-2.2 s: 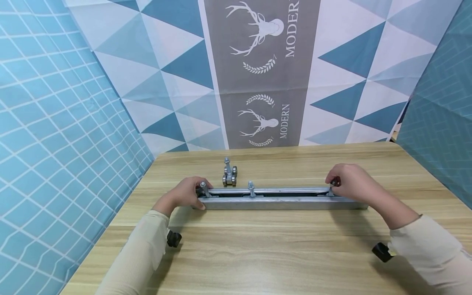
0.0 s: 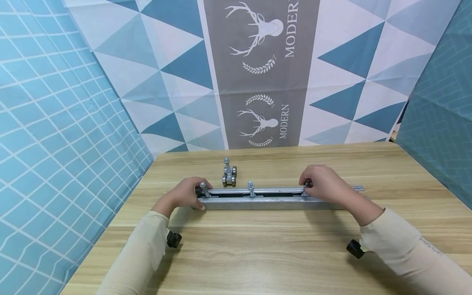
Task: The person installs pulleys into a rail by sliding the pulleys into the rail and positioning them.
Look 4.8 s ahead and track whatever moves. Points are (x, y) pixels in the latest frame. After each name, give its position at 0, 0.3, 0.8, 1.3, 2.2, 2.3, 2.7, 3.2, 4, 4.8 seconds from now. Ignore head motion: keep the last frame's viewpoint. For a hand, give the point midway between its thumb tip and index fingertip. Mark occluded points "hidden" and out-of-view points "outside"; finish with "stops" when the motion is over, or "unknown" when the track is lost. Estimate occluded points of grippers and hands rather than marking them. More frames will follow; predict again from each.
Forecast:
right hand: (301, 188) (300, 188) (301, 188) (301, 189) (280, 180) (276, 179) (263, 172) (249, 166) (224, 163) (227, 166)

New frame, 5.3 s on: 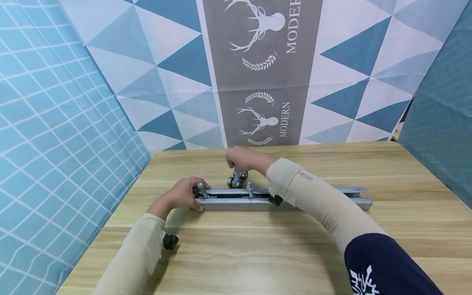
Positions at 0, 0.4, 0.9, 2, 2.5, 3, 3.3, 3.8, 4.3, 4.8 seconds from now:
metal four-wheel pulley: (237, 178) (243, 177) (251, 173) (278, 163) (297, 163) (322, 165) (338, 168) (360, 173) (378, 179) (385, 189)
right hand: (233, 167) (237, 168) (244, 164) (271, 151) (292, 149) (317, 151) (335, 152) (359, 157) (378, 163) (386, 175)

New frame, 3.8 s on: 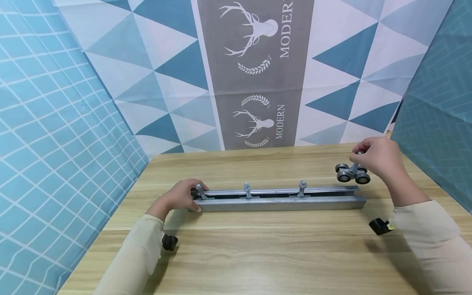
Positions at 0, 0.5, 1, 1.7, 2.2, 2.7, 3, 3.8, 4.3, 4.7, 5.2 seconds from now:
metal four-wheel pulley: (353, 171) (370, 177) (377, 186) (376, 195) (375, 197) (371, 196) (366, 196) (357, 193) (351, 192) (348, 191) (346, 191)
right hand: (352, 156) (370, 161) (378, 173) (373, 182) (373, 186) (369, 185) (364, 186) (355, 185) (349, 185) (345, 185) (343, 185)

